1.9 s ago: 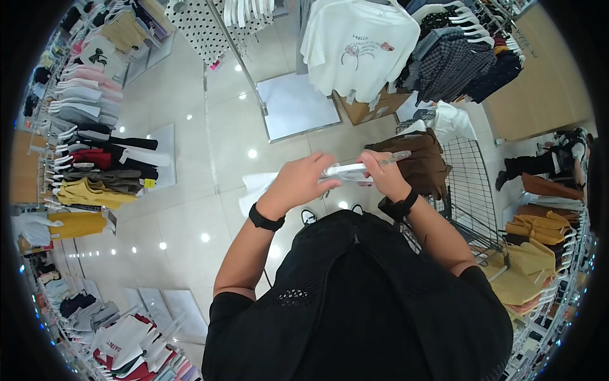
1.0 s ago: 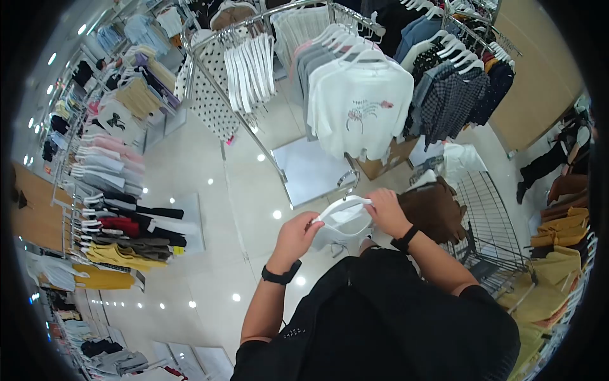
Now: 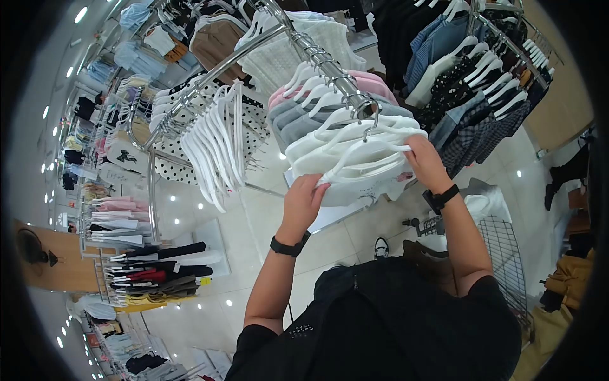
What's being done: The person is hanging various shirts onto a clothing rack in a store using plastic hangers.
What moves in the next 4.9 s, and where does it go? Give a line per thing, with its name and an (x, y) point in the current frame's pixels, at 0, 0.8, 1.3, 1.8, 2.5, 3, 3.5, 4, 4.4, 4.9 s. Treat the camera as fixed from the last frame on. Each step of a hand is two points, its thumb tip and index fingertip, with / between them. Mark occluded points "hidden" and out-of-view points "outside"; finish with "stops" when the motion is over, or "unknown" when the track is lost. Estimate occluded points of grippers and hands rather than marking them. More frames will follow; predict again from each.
white plastic hanger: (366, 147) (354, 135) stops
white T-shirt with black bow print: (485, 203) (485, 203) (485, 203) (485, 203) (485, 203) (485, 203) (487, 214) (503, 222) (516, 244) (478, 246)
white plastic hanger: hidden (233, 125) (233, 125) (222, 109) (432, 271) (468, 295) (463, 303) (462, 301) (469, 297) (497, 265)
left hand: (326, 183)/(320, 176) (304, 217)/(303, 216) (272, 263)/(273, 265) (288, 254)/(290, 254) (329, 240)/(330, 242) (462, 228)/(464, 223) (479, 218)/(480, 214) (504, 211)/(506, 207) (520, 240)/(524, 241) (441, 251)/(447, 238)
right hand: (407, 149)/(406, 142) (385, 232)/(389, 224) (250, 165)/(255, 156) (240, 151)/(246, 152) (426, 267)/(426, 270) (461, 296)/(459, 292) (458, 300)/(457, 300) (456, 301)/(455, 298) (462, 296)/(462, 284) (496, 275)/(485, 258)

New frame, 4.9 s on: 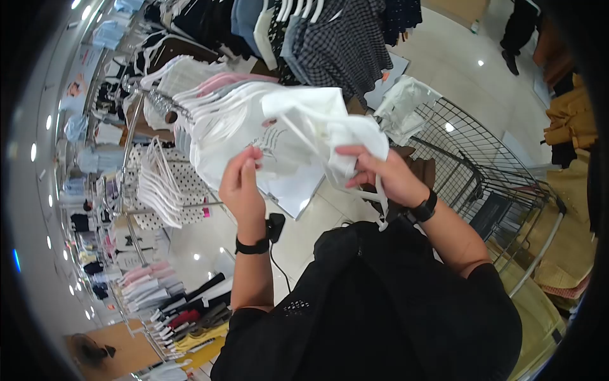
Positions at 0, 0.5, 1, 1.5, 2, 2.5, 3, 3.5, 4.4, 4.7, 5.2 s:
white T-shirt with black bow print: (333, 133) (280, 203) (243, 265) (234, 294) (250, 315) (260, 321) (243, 329) (235, 334) (245, 328) (243, 338) (250, 326)
white plastic hanger: (371, 138) (286, 167) (273, 217) (252, 271) (243, 301) (277, 271) (265, 292) (233, 317) (280, 291) (255, 312) (251, 287)
left hand: (252, 158)/(254, 146) (302, 224)/(284, 202) (234, 254)/(239, 245) (224, 296)/(225, 284) (256, 299)/(238, 289) (251, 300)/(258, 303) (245, 303)/(253, 308) (235, 305)/(246, 307) (234, 310)/(239, 311) (255, 314)/(250, 306) (246, 302)/(246, 299)
right hand: (364, 147)/(344, 139) (287, 185)/(270, 184) (279, 238)/(270, 229) (260, 278)/(258, 269) (254, 301)/(257, 298) (286, 269)/(283, 265) (270, 286)/(263, 267) (237, 299)/(243, 312) (279, 276)/(289, 277) (259, 296)/(270, 293) (289, 272)/(289, 258)

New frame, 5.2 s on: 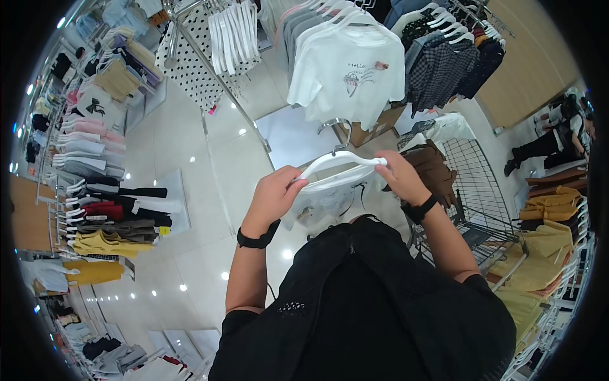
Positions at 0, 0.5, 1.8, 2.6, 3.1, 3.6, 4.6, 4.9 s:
white T-shirt with black bow print: (331, 198) (341, 183) (356, 65) stops
white plastic hanger: (338, 157) (359, 138) (361, 23) (356, 20) stops
white plastic hanger: hidden (252, 24) (252, 24) (252, 24) (269, 20) (291, 5) (464, 219) (464, 224)
left hand: (305, 179)/(300, 178) (329, 156)/(323, 156) (340, 33)/(337, 32) (270, 155)/(271, 159) (255, 172)/(258, 173) (251, 193)/(253, 191) (398, 165)/(397, 167) (431, 139)/(432, 138)
right hand: (378, 166)/(379, 155) (382, 153)/(385, 148) (381, 39)/(381, 33) (303, 50)/(300, 47) (253, 33)/(256, 35) (275, 34)/(277, 34) (473, 221)/(462, 226) (467, 223)/(460, 228)

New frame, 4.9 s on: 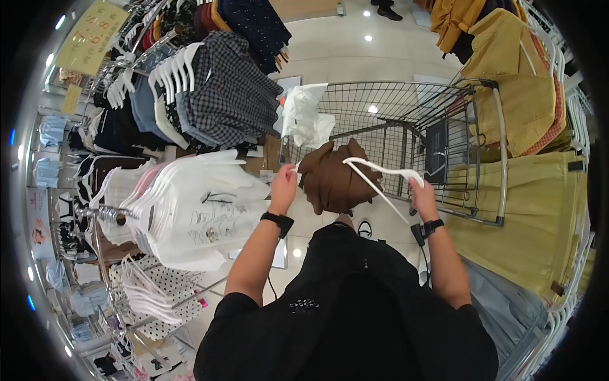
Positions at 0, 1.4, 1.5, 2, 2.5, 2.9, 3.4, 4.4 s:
white T-shirt with black bow print: (304, 114) (308, 107) (308, 107) (280, 93) (273, 87) (315, 134) (289, 221) (273, 319)
white plastic hanger: (409, 175) (410, 176) (411, 177) (406, 140) (335, 100) (329, 126) (271, 163) (246, 288)
left hand: (294, 172)/(295, 167) (293, 113)/(294, 111) (295, 110)/(295, 108) (232, 67)/(240, 70) (234, 79)/(245, 86) (287, 116)/(293, 123) (237, 227)/(243, 223) (281, 318)/(280, 314)
right hand: (410, 176)/(410, 186) (409, 180)/(409, 185) (409, 181)/(410, 184) (409, 150)/(408, 151) (320, 120)/(331, 72) (333, 140)/(320, 99) (286, 200)/(256, 168) (249, 339)/(224, 317)

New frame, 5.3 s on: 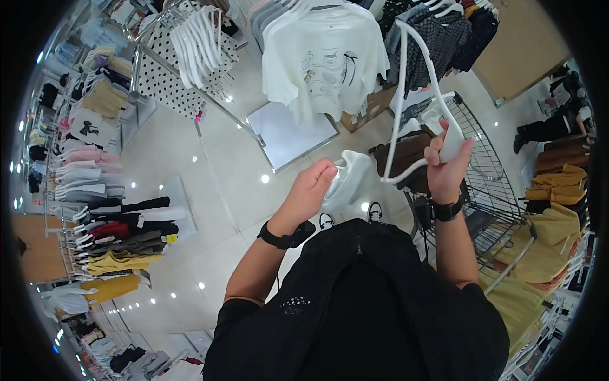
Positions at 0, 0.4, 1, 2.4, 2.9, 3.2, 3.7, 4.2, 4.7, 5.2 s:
white T-shirt with black bow print: (347, 181) (378, 176) (408, 178) (313, 141) (343, 142) (423, 155) (469, 201) (460, 208) (375, 222) (313, 264)
white plastic hanger: (453, 138) (464, 113) (432, 151) (326, 126) (419, 78) (443, 66) (492, 154) (513, 169) (475, 177) (487, 214)
left hand: (333, 167)/(333, 176) (381, 154)/(378, 168) (375, 147)/(377, 164) (300, 147)/(300, 141) (294, 132)/(303, 132) (368, 67)/(368, 57) (408, 142)/(406, 146) (390, 160)/(385, 168) (369, 195)/(360, 197) (292, 226)/(293, 234)
right hand: (467, 132)/(440, 120) (464, 109)/(454, 122) (438, 133)/(429, 154) (323, 109)/(332, 121) (419, 51)/(415, 73) (442, 43)/(435, 61) (490, 132)/(486, 149) (520, 149)/(512, 159) (493, 156)/(480, 170) (505, 207)/(482, 204)

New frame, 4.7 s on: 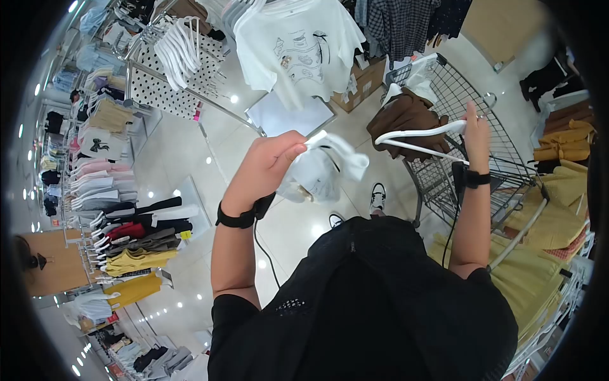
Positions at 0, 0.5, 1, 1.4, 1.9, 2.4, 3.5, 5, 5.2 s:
white T-shirt with black bow print: (319, 170) (258, 213) (253, 238) (293, 196) (359, 138) (358, 114) (280, 60) (291, 14) (291, 15)
white plastic hanger: (457, 127) (445, 145) (364, 132) (372, 144) (409, 113) (396, 93) (295, 30) (284, 5) (286, 5)
left hand: (304, 142)/(302, 148) (228, 174)/(238, 185) (206, 208)/(221, 217) (229, 171)/(238, 180) (312, 111)/(303, 121) (298, 108)/(297, 108) (260, 55)/(260, 54) (267, 19)/(262, 22) (268, 21)/(263, 21)
right hand: (470, 99)/(463, 120) (470, 133)/(431, 130) (398, 117)/(337, 131) (384, 124)/(367, 138) (419, 97)/(407, 113) (403, 78)/(397, 95) (315, 35)/(318, 28) (300, 0)/outside (301, 0)/outside

